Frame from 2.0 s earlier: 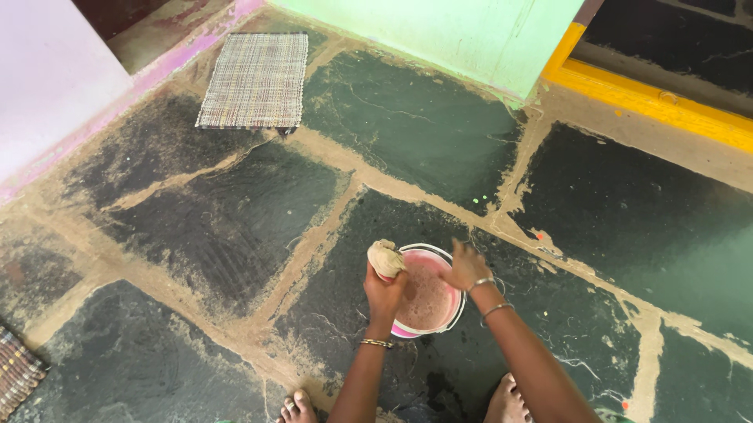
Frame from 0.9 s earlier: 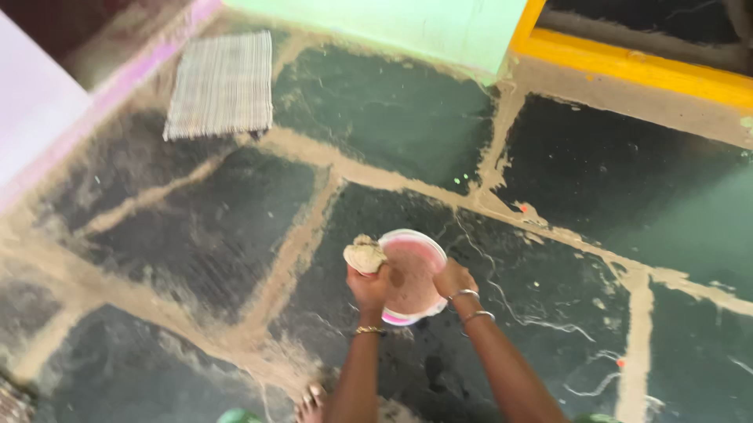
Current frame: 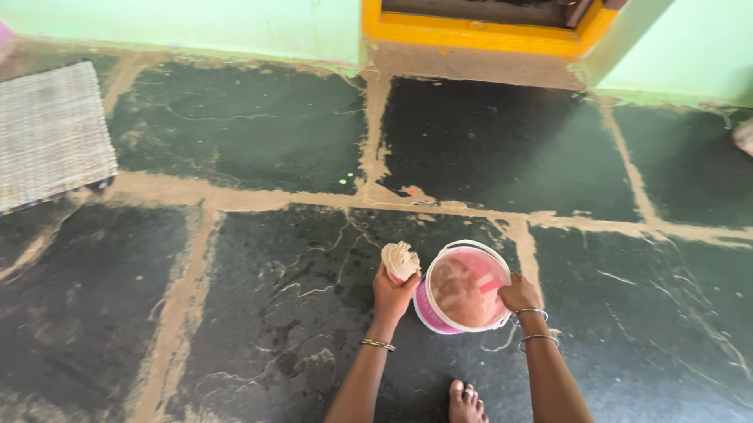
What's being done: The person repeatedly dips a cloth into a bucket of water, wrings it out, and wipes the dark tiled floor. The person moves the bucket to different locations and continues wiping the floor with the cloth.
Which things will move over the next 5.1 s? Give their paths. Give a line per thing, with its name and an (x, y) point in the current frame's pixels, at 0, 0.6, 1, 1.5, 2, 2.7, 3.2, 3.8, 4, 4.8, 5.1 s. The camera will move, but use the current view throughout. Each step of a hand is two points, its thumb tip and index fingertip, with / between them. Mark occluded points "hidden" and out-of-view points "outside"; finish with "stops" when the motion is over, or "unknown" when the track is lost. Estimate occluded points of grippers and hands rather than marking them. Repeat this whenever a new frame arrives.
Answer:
pink and white plastic bucket: (462, 289) (513, 280) (515, 284) (511, 277) stops
beige wiping cloth: (400, 261) (399, 265) (404, 262) (351, 240) (217, 263) (243, 246) (261, 238) (241, 235) (240, 258) (217, 246) (231, 223)
left hand: (420, 269)/(409, 253) (420, 275)/(406, 262) (424, 275)/(401, 259) (356, 273)/(327, 228) (192, 245)/(192, 241) (199, 252)/(189, 224) (224, 249)/(231, 226) (165, 234)/(173, 229) (151, 225)/(158, 218) (156, 267)/(140, 243) (191, 261)/(193, 241)
right hand: (501, 290)/(507, 276) (563, 286)/(570, 285) (579, 244)/(573, 235) (353, 246)/(353, 224) (267, 220)/(257, 217) (259, 231)/(260, 217) (242, 185)/(255, 189) (293, 187)/(302, 177) (277, 217)/(288, 194) (279, 149)/(283, 142) (308, 183)/(319, 190)

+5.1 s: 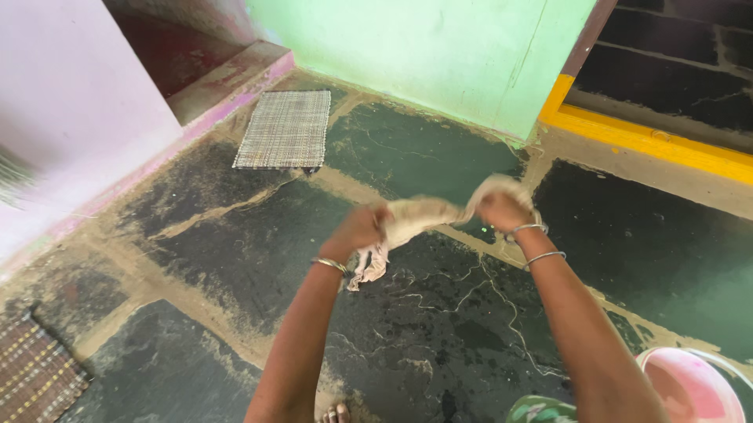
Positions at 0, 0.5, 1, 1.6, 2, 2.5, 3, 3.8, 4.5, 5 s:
beige wiping cloth: (414, 219) (389, 265) (348, 281) (500, 276) (493, 260) (313, 253) (540, 258) (417, 322) (411, 301) (348, 244)
left hand: (382, 234)/(387, 221) (373, 322)/(365, 301) (309, 285)/(296, 285) (402, 299)/(391, 279) (405, 286)/(395, 272) (334, 273)/(323, 266) (418, 290)/(412, 276) (397, 317)/(388, 304) (372, 282)/(364, 274) (359, 279)/(345, 269)
right hand: (481, 208)/(487, 217) (428, 278)/(434, 271) (314, 312)/(320, 301) (483, 289)/(511, 277) (449, 242)/(476, 243) (324, 284)/(317, 264) (460, 271)/(471, 254) (397, 351)/(408, 323) (399, 305)/(411, 286) (345, 265)/(344, 249)

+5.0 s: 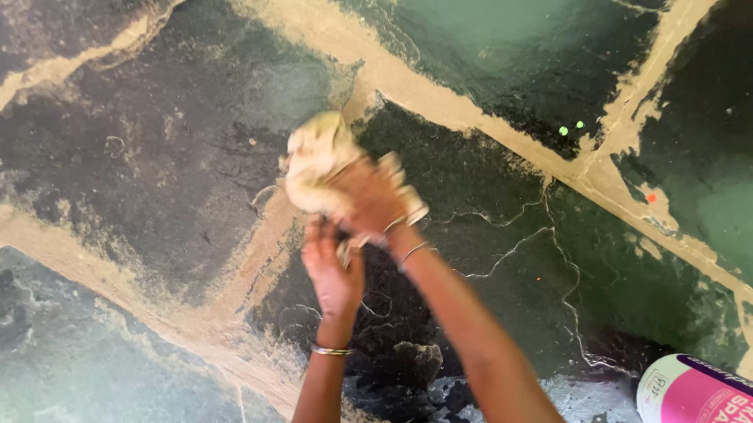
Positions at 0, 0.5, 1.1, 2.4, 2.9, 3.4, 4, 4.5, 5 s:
beige wiping cloth: (335, 174) (466, 206) (467, 277) (489, 302) outside (558, 396) (518, 363) outside outside
left hand: (357, 243)/(332, 222) (418, 283)/(393, 250) (414, 311)/(407, 306) (429, 355)/(418, 344) outside (491, 415)/(485, 405) (538, 364)/(530, 340) (545, 400)/(519, 367) outside/(645, 393)
right hand: (333, 213)/(328, 182) (456, 263)/(478, 228) (463, 330)/(460, 323) (516, 361)/(521, 348) outside outside/(590, 412) (487, 376)/(495, 347) outside outside

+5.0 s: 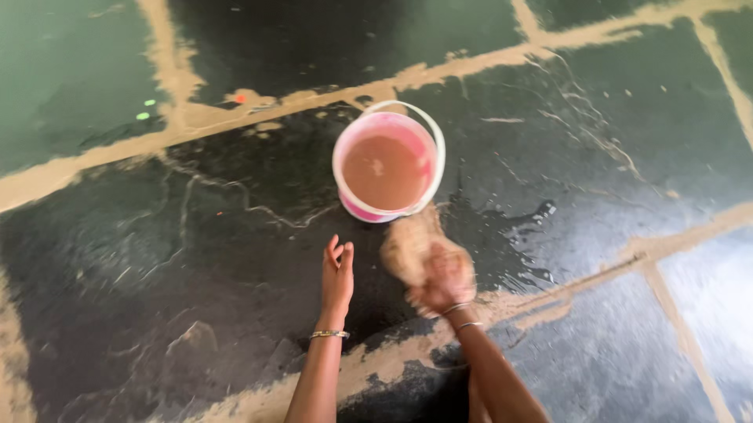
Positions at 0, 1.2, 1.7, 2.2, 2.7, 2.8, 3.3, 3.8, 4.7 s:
pink and white plastic bucket: (385, 166) (374, 177) (263, 214) (264, 228) (293, 231) (292, 235) (287, 233) (409, 196) (581, 178)
beige wiping cloth: (421, 253) (572, 201) (356, 200) (434, 196) (364, 113) (301, 138) (475, 108) (544, 226) (520, 266)
left hand: (348, 245)/(335, 237) (367, 202)/(343, 177) (280, 250)/(250, 221) (270, 254)/(251, 235) (280, 248)/(263, 230) (280, 250)/(260, 231) (288, 252)/(275, 230) (415, 202)/(391, 173) (605, 165)/(564, 140)
right hand: (410, 288)/(422, 255) (528, 187)/(562, 181) (307, 232)/(313, 191) (414, 226)/(419, 196) (312, 158)/(307, 133) (292, 167)/(282, 144) (469, 133)/(486, 110) (519, 239)/(548, 221) (484, 282)/(500, 267)

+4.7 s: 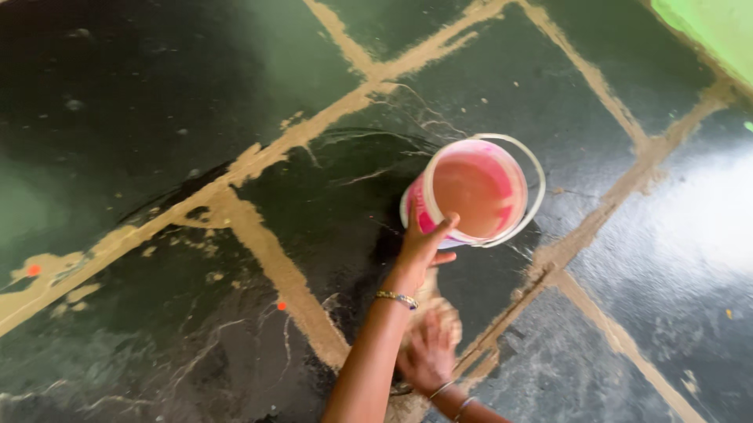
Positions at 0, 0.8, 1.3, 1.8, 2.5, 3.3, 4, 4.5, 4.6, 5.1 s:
pink and white plastic bucket: (466, 196) (493, 178) stops
beige wiping cloth: (433, 320) (117, 339) (190, 204) outside (290, 248) (400, 291) outside (323, 411) outside outside
left hand: (450, 221)/(412, 195) outside outside outside outside outside/(261, 417) outside/(251, 411) outside outside outside
right hand: (403, 355)/(415, 328) outside (180, 214)/(183, 194) outside (284, 280)/(296, 254) (385, 323)/(395, 293) outside (346, 406)/(354, 380) (333, 422)/(351, 412) (333, 384)/(354, 379)

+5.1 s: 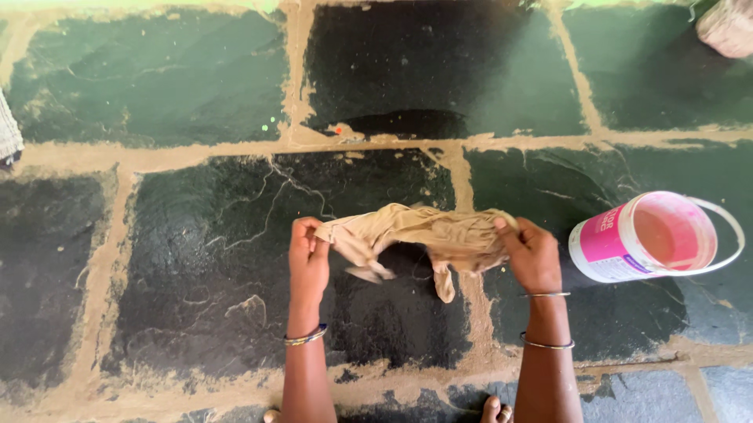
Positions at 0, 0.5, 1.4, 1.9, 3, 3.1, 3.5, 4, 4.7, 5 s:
beige wiping cloth: (421, 235) (401, 194) (366, 212) (348, 141) (328, 243) (308, 224) (269, 170) (284, 231) (529, 259) (484, 187)
left hand: (328, 233)/(324, 228) (273, 202)/(283, 188) (352, 222)/(329, 208) (338, 153)/(318, 136) (316, 261)/(296, 247) (294, 237)/(273, 224) (257, 190)/(234, 176) (295, 271)/(272, 253) (481, 234)/(477, 215) (471, 205)/(462, 183)
right hand: (497, 224)/(502, 238) (526, 191)/(524, 186) (371, 229)/(383, 205) (356, 151)/(362, 130) (331, 273)/(331, 249) (310, 251)/(310, 229) (266, 195)/(271, 178) (308, 274)/(303, 251) (556, 263)/(585, 274) (457, 206)/(465, 186)

